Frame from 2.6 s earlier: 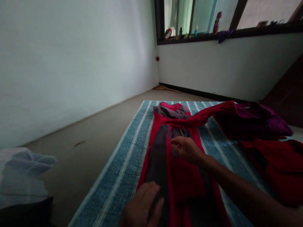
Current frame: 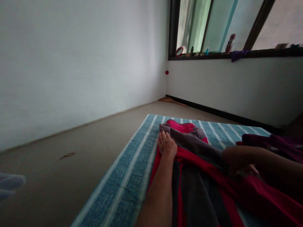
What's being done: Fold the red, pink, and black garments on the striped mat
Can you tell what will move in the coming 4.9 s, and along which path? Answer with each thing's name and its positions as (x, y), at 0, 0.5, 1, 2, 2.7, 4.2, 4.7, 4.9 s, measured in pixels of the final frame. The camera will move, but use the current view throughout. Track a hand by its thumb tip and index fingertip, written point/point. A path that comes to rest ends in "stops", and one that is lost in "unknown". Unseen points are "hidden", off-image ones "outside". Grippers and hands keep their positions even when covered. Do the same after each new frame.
red and gray fleece jacket: (189, 170) (187, 168) (187, 169) (187, 169) (185, 169) (185, 167) stops
left hand: (171, 140)/(167, 133) (162, 136)/(164, 135) (164, 139)/(162, 143) (159, 140)/(159, 140) (159, 141)/(158, 140) (168, 138)/(165, 132) (171, 130)/(165, 126) (170, 130)/(164, 125)

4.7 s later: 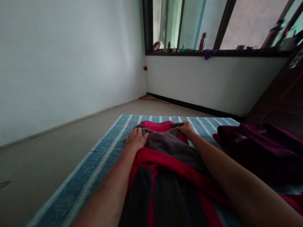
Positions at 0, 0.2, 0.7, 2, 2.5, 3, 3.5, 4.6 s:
red and gray fleece jacket: (166, 173) (165, 173) (166, 177) (183, 199) (181, 194) (178, 197) (181, 201) (173, 196)
left hand: (147, 134)/(141, 130) (146, 133)/(140, 129) (152, 142)/(149, 136) (157, 163)/(157, 153) (156, 163)/(157, 164) (155, 164)/(155, 161) (151, 168)/(154, 170) (153, 168)/(155, 161)
right hand: (176, 127)/(179, 127) (177, 126)/(180, 124) (215, 169)/(211, 165) (287, 223)/(273, 195) (285, 224)/(271, 205) outside (295, 144)/(292, 138) (254, 120)/(257, 116)

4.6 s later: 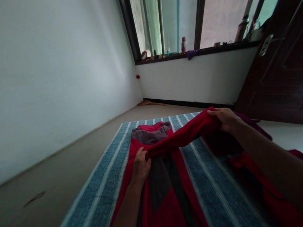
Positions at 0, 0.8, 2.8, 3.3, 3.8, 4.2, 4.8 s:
left hand: (148, 158)/(149, 153) (147, 157)/(149, 156) (142, 159)/(148, 155) (146, 161)/(150, 155) (147, 161)/(150, 160) (148, 162)/(152, 162) (148, 167)/(151, 168)

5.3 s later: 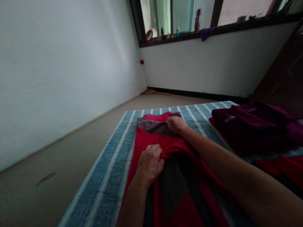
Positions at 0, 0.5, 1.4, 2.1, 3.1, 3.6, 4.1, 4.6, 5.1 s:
red and gray fleece jacket: (170, 163) (172, 161) (173, 162) (174, 163) (176, 165) (175, 165) (178, 165) (178, 165) (177, 167)
left hand: (158, 160)/(163, 158) (166, 156)/(169, 152) (171, 152)/(173, 154) (168, 152)/(172, 151) (174, 155)/(176, 152) (171, 153)/(175, 152) (177, 152)/(181, 146) (171, 155)/(176, 155) (178, 158)/(182, 158)
right hand: (167, 123)/(169, 124) (173, 128)/(180, 132) (182, 130)/(187, 135) (190, 134)/(193, 139) (201, 142)/(205, 145) (208, 145)/(210, 147) (213, 150)/(220, 157) (215, 146)/(215, 147) (216, 145)/(216, 147)

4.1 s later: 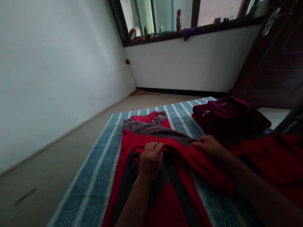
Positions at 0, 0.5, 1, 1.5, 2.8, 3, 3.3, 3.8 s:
left hand: (160, 150)/(164, 144) (154, 153)/(160, 152) (162, 156)/(164, 155) (164, 159)/(167, 150) (169, 160)/(170, 153) (167, 159)/(168, 151) (167, 157)/(167, 157) (168, 163)/(168, 159)
right hand: (194, 144)/(200, 149) (194, 141)/(195, 141) (195, 139)/(195, 141) (195, 142)/(195, 144) (199, 143)/(195, 141) (201, 142)/(200, 139) (190, 164)/(188, 165) (203, 147)/(196, 148)

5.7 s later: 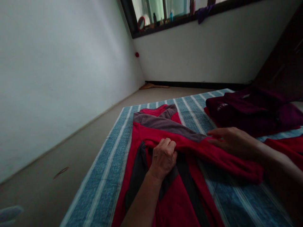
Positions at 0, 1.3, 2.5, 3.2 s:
left hand: (172, 149)/(174, 150) (173, 149)/(174, 151) (181, 153)/(175, 152) (171, 147)/(173, 149)
right hand: (205, 136)/(203, 135) (184, 124)/(189, 128) (174, 118)/(179, 122) (170, 141)/(171, 136)

